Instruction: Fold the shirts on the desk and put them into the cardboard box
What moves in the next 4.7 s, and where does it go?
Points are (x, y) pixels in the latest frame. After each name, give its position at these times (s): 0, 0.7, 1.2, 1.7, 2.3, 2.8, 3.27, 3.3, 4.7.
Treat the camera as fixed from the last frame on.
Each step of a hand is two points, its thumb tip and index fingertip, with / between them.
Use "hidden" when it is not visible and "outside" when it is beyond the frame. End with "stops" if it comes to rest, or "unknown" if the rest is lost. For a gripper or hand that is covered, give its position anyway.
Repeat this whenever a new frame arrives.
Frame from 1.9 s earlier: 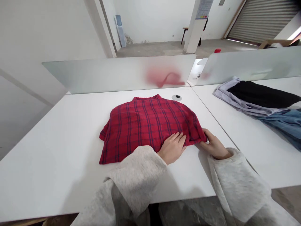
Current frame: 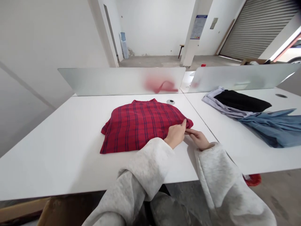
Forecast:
red plaid shirt: (143, 124) (146, 125) (144, 124) (128, 128) (128, 128) (129, 128) (129, 130) (129, 130) (126, 130)
left hand: (182, 131)/(186, 120) (195, 133)/(193, 129) (192, 127)/(194, 124) unknown

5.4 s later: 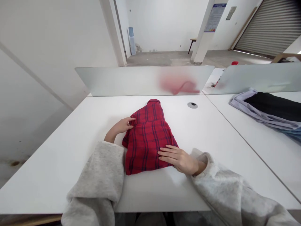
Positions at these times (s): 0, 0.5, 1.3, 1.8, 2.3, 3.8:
red plaid shirt: (150, 139) (151, 135) (148, 135) (150, 138) (156, 140) hidden
left hand: (134, 125)/(135, 119) (166, 143)/(165, 132) (168, 153)/(171, 141) (134, 122)/(128, 118) (137, 124)/(136, 122) unknown
right hand: (169, 160)/(158, 159) (175, 156)/(164, 150) (154, 121)/(154, 113) (155, 117)/(154, 111) (156, 114)/(156, 106) unknown

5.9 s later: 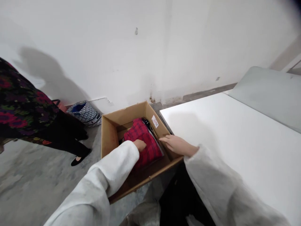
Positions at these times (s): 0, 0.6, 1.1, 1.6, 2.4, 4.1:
red plaid shirt: (142, 141) (152, 128) hidden hidden hidden hidden
left hand: (152, 140)/(152, 138) (226, 171)/(226, 175) outside outside outside outside
right hand: (166, 144)/(158, 140) (281, 212)/(261, 193) outside unknown

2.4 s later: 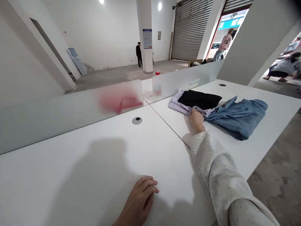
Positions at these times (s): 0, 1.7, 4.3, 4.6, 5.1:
lavender striped shirt: (183, 107) (206, 99) outside (80, 206) (114, 178)
right hand: (191, 113)/(191, 109) (255, 75)/(247, 71) (145, 117)/(152, 112) (142, 108)/(147, 103) (161, 178)/(158, 159)

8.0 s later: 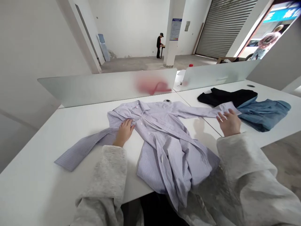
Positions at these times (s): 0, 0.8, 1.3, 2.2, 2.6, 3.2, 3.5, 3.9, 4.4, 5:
lavender striped shirt: (167, 141) (160, 143) (152, 149) (156, 146) (159, 142) (161, 144) (165, 143) (167, 144) (160, 142) (158, 135)
left hand: (134, 125)/(132, 120) (141, 160)/(143, 159) (103, 220)/(106, 219) (180, 207)/(183, 198) (167, 191)/(169, 179) (146, 129)/(143, 132) (153, 114)/(152, 114) (152, 118)/(152, 114) (153, 120)/(154, 119) (156, 118)/(156, 112)
right hand: (217, 106)/(211, 99) (142, 128)/(138, 123) (142, 123)/(140, 118) (197, 162)/(192, 162) (203, 165)/(204, 164) (205, 158)/(201, 152) (207, 155)/(205, 146) (221, 168)/(217, 163) (155, 106)/(149, 106) (153, 96)/(152, 95)

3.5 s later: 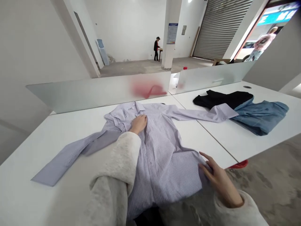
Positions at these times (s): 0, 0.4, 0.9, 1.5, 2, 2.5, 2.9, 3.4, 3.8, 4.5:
lavender striped shirt: (158, 151) (161, 152) (154, 151) (155, 142) (154, 141) (142, 143) (141, 143) (140, 142) (142, 143) (143, 143)
left hand: (146, 119)/(146, 119) (146, 124)/(146, 119) (147, 125)/(148, 124) (150, 123)/(149, 117) (149, 124)/(151, 126) (115, 119)/(118, 117) (99, 139)/(104, 135) (41, 141)/(43, 132) (115, 125)/(118, 124) (118, 127)/(120, 126)
right hand: (201, 163)/(200, 153) (217, 178)/(213, 172) (148, 111)/(143, 111) (147, 100)/(146, 99) (145, 100)/(144, 101) (129, 108)/(127, 105) (126, 110)/(124, 111) (137, 109)/(135, 107) (130, 112)/(127, 107) (131, 111)/(130, 109)

